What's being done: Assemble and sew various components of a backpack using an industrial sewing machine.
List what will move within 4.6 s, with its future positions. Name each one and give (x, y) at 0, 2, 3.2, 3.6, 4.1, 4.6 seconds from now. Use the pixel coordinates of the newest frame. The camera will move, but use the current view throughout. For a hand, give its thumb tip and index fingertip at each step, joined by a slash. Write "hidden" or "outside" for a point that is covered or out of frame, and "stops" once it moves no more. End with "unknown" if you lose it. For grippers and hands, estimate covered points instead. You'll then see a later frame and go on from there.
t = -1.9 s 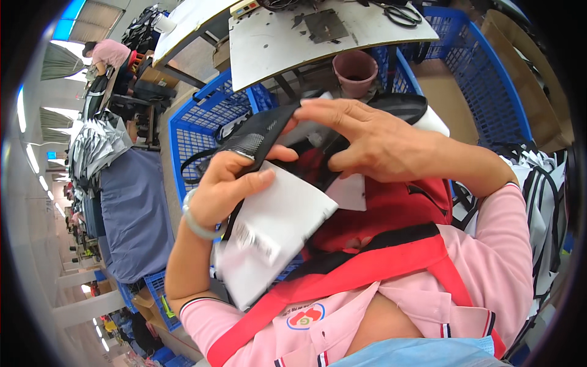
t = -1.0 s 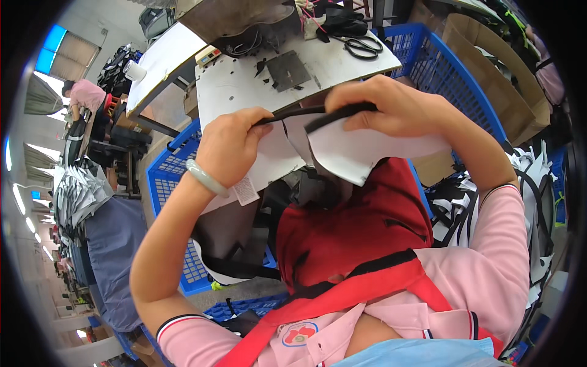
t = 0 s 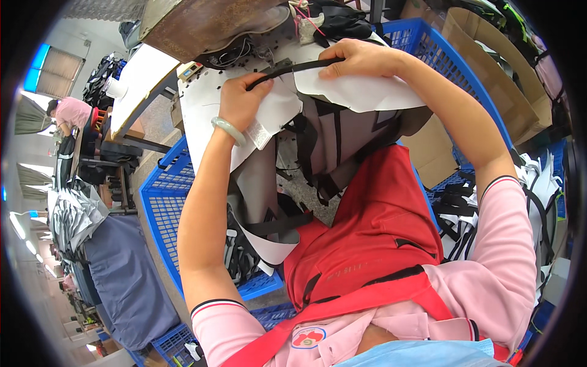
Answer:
gray backpack panel with white flaps and black trim: (353, 124) (513, 252) (531, 216) stops
gray backpack panel with white flaps and black trim: (259, 174) (310, 228) (301, 224) (306, 208) (311, 228) (378, 182)
gray backpack panel with white flaps and black trim: hidden hidden (221, 275) (221, 275) (257, 265) (291, 234)
left hand: (270, 83)/(268, 80) (347, 200)/(344, 197) (243, 229)/(241, 219) (249, 215)/(244, 208) (267, 234)/(269, 231) (289, 126)/(298, 131)

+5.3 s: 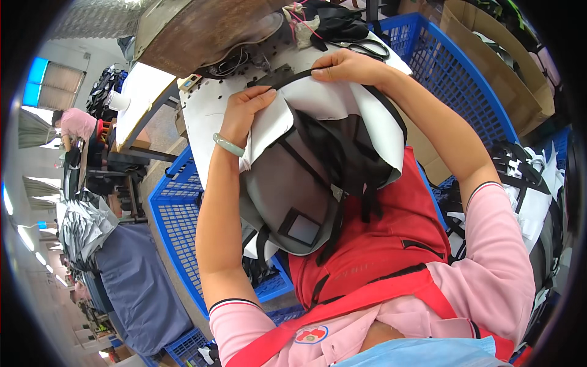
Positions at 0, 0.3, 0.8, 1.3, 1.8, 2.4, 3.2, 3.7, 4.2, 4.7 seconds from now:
gray backpack panel with white flaps and black trim: (358, 138) (355, 133) (354, 130) (353, 128) (325, 203) (350, 202) (321, 207) (366, 219) (378, 196) (355, 141)
gray backpack panel with white flaps and black trim: (284, 188) (283, 176) (282, 174) (275, 168) (259, 193) (247, 213) (232, 255) (252, 283) (275, 246) (263, 195)
left hand: (273, 93)/(276, 93) (269, 87)/(271, 87) (267, 86)/(269, 86) (258, 77)/(262, 76) (270, 161)/(270, 159) (281, 181)/(280, 175) (209, 221)/(214, 222) (341, 266)/(340, 260) (303, 166)/(301, 159) (276, 100)/(277, 98)
right hand: (313, 76)/(313, 81) (309, 71)/(309, 74) (304, 68)/(305, 71) (305, 60)/(306, 60) (362, 192)/(317, 176) (388, 218)/(371, 222) (361, 228)/(353, 229) (382, 278)/(376, 266) (360, 175)/(355, 156) (321, 108)/(320, 95)

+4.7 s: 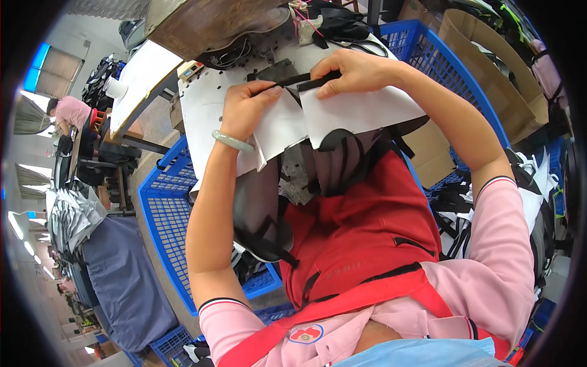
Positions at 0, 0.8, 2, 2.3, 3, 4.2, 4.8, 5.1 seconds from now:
gray backpack panel with white flaps and black trim: (353, 133) (342, 118) (339, 136) (373, 134) (562, 231) (526, 226) stops
gray backpack panel with white flaps and black trim: (259, 183) (258, 166) (260, 168) (272, 157) (286, 204) (284, 202) (295, 204) (285, 184)
left hand: (278, 90)/(278, 89) (269, 71)/(269, 71) (269, 69)/(267, 66) (245, 82)/(243, 77) (318, 168)/(318, 165) (277, 193)/(269, 183) (236, 217)/(237, 209) (239, 200)/(241, 192)
right hand: (322, 99)/(321, 88) (305, 74)/(307, 67) (307, 73)/(310, 67) (332, 68)/(332, 55) unknown

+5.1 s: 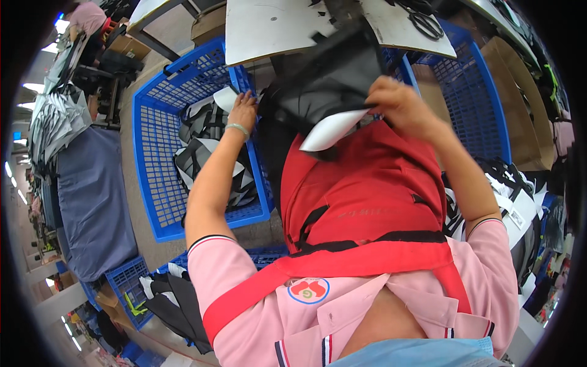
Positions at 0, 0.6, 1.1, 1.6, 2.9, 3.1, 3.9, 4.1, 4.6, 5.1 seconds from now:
gray backpack panel with white flaps and black trim: (330, 92) (337, 141) (442, 109) (412, 86) (387, 98) (384, 121) (338, 129) (340, 131) (414, 107) (421, 112)
gray backpack panel with white flaps and black trim: (220, 161) (264, 122) (379, 107) (348, 81) (323, 114) (323, 114) (232, 153) (231, 169) (301, 115) (345, 117)
left hand: (250, 112)/(255, 105) (338, 122)/(333, 119) (388, 19)/(383, 28) (359, 2)/(358, 6) (419, 63)/(417, 64) (424, 91)/(427, 76) (270, 167)/(265, 161) (257, 161)/(250, 161) (387, 221)/(400, 211) (378, 67)/(371, 65)
right hand: (378, 112)/(371, 106) (339, 152)/(329, 108) (422, 41)/(407, 41) (396, 13)/(384, 17) (405, 90)/(399, 79) (408, 111)/(396, 98) (405, 135)/(399, 127) (400, 139)/(395, 130) (447, 180)/(451, 176) (422, 95)/(417, 86)

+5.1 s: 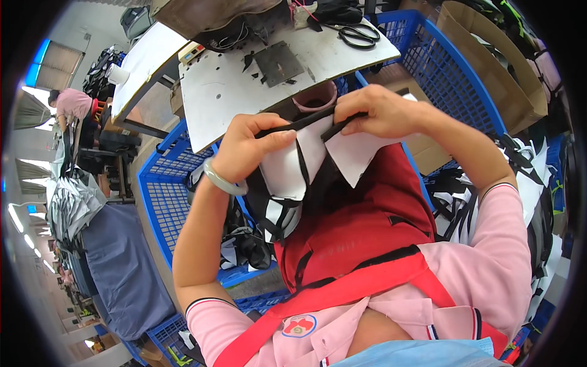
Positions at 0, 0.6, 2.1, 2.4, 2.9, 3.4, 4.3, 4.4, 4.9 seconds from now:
gray backpack panel with white flaps and black trim: (353, 151) (336, 97) (346, 85) (408, 120) (553, 265) (501, 253) (530, 192) stops
gray backpack panel with white flaps and black trim: (280, 188) (271, 135) (259, 134) (294, 177) (282, 176) (304, 179) (300, 195) (298, 179) (280, 149)
left hand: (288, 135)/(286, 132) (264, 64)/(267, 64) (235, 63)/(242, 64) (283, 146)/(283, 149) (292, 143)/(298, 145) (309, 145)/(313, 146) (365, 215)/(368, 209) (317, 209)/(315, 199) (240, 205)/(236, 201)
right hand: (349, 134)/(342, 125) (322, 61)/(323, 57) (335, 36)/(332, 33) (389, 86)/(383, 67) unknown

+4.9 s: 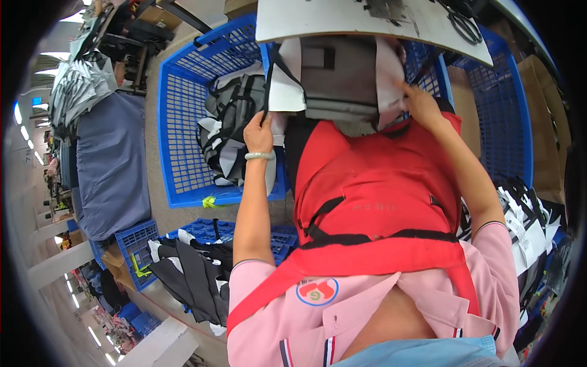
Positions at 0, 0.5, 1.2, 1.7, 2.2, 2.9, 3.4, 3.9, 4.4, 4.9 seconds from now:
gray backpack panel with white flaps and black trim: (339, 78) (439, 71) (441, 77) (430, 52) (421, 47) (402, 90) (379, 106) (402, 111) (462, 114) (435, 66)
gray backpack panel with white flaps and black trim: (234, 142) (443, 285) (368, 70) (348, 51) (343, 45) (271, 158) (260, 157) (265, 181) (426, 67) (381, 26)
left hand: (271, 118)/(267, 114) (454, 225)/(471, 201) (398, 8)/(391, 8) outside outside (392, 74)/(385, 77) (275, 112)/(276, 104) (306, 127)/(301, 126) (420, 22)/(414, 24) outside
right hand: (404, 95)/(397, 85) (487, 236)/(485, 135) (428, 19)/(422, 17) outside outside (398, 123)/(381, 112) (447, 107)/(444, 99) (434, 95)/(437, 97) (454, 68)/(452, 57) (416, 11)/(417, 15)

